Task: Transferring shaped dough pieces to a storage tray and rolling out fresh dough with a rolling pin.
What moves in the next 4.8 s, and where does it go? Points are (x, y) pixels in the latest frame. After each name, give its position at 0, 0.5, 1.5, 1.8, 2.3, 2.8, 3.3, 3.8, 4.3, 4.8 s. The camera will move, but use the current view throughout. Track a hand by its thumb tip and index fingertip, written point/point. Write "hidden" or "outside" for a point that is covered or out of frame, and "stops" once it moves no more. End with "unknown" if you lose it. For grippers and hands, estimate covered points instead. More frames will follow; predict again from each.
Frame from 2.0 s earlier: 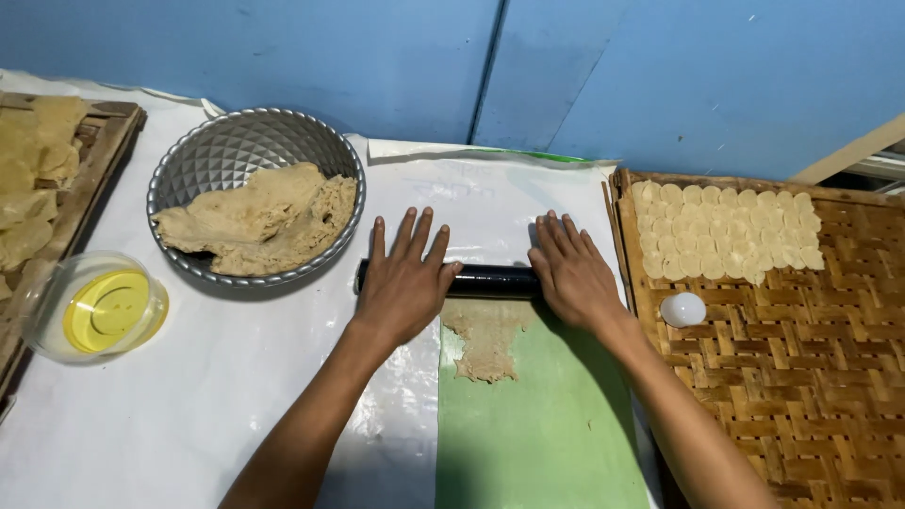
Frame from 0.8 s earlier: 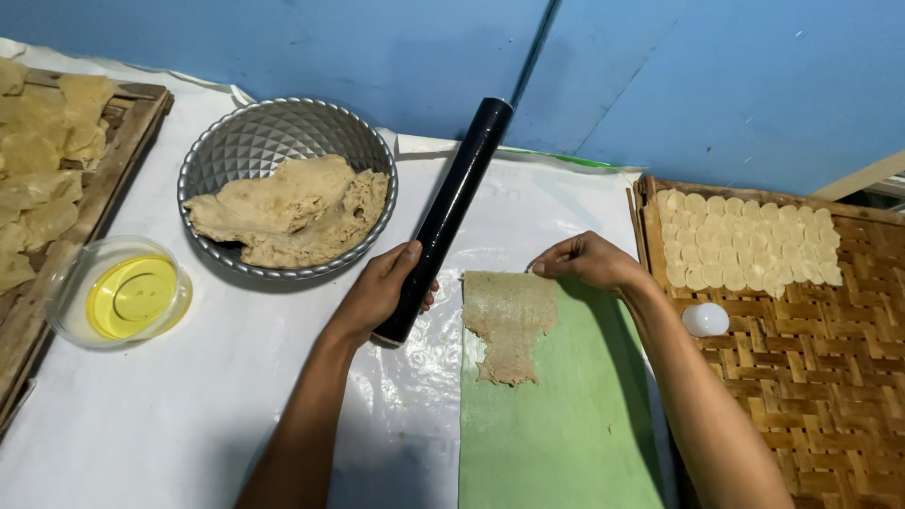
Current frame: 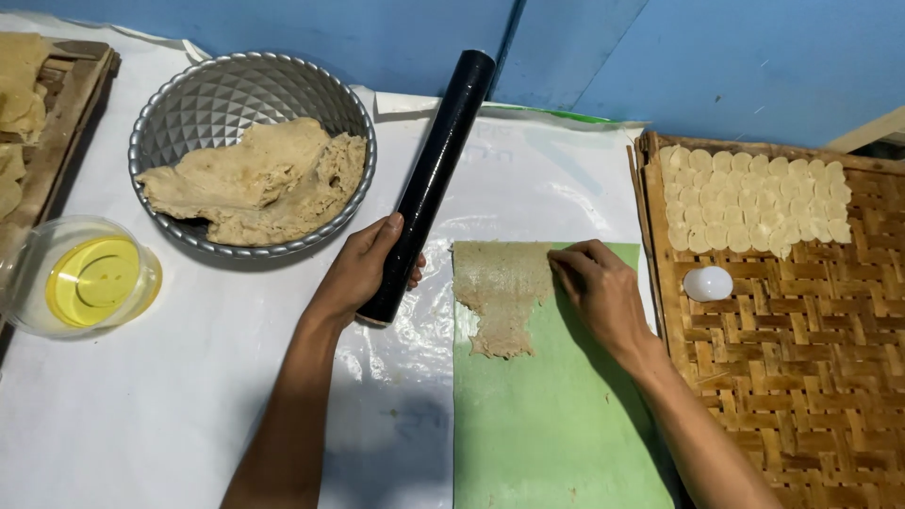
black rolling pin: (428, 187) (432, 190) (434, 194) (434, 195) (433, 194) (531, 201) (505, 258) (505, 270) (505, 301) (498, 268)
left hand: (398, 212)/(411, 245) (400, 222)/(421, 246) (402, 230)/(425, 239) (401, 230)/(425, 240) (403, 224)/(422, 243) (460, 283)/(456, 234) (479, 275)/(500, 234) (477, 316)/(497, 262) (473, 312)/(513, 274) (493, 282)/(514, 248)
right hand: (556, 268)/(552, 260) (508, 375)/(538, 335) (505, 368)/(514, 350) (508, 396)/(522, 394) (559, 277)/(552, 264) (604, 263)/(600, 257) (583, 230)/(584, 202) (576, 276)/(598, 226) (589, 334)/(590, 296) (570, 275)/(573, 246)

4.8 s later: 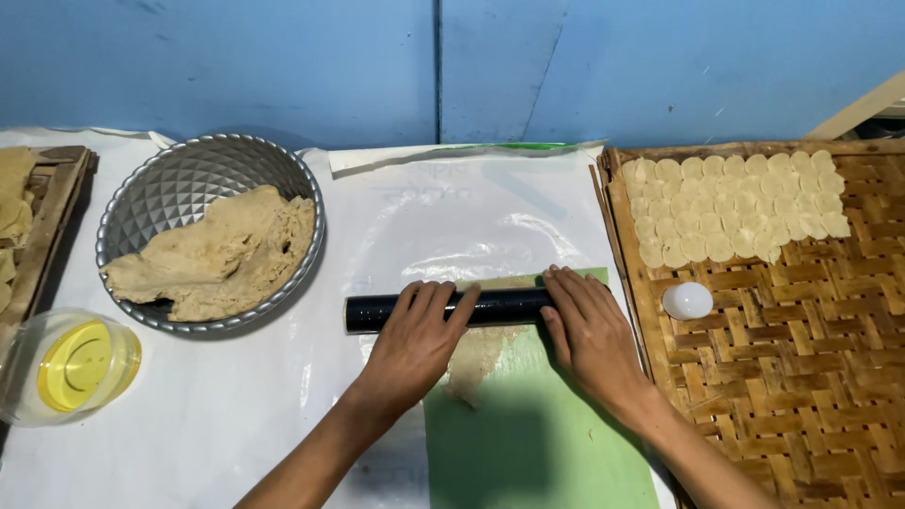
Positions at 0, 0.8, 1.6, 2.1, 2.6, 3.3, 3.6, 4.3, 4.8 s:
black rolling pin: (467, 308) (458, 283) (470, 244) (469, 246) (469, 246) stops
left hand: (463, 323)/(478, 287) (484, 288)/(456, 231) (458, 239)/(438, 241) (454, 228)/(434, 229) (455, 226)/(435, 232) (454, 229)/(434, 240) (456, 225)/(435, 239) (459, 219)/(433, 241) (463, 229)/(439, 242)
right hand: (541, 306)/(542, 276) (526, 255)/(533, 218) (555, 232)/(551, 221) (532, 260)/(528, 253) (512, 282)/(507, 273) (559, 297)/(558, 285) (550, 321)/(548, 308) (470, 423)/(459, 393) (566, 293)/(566, 289)

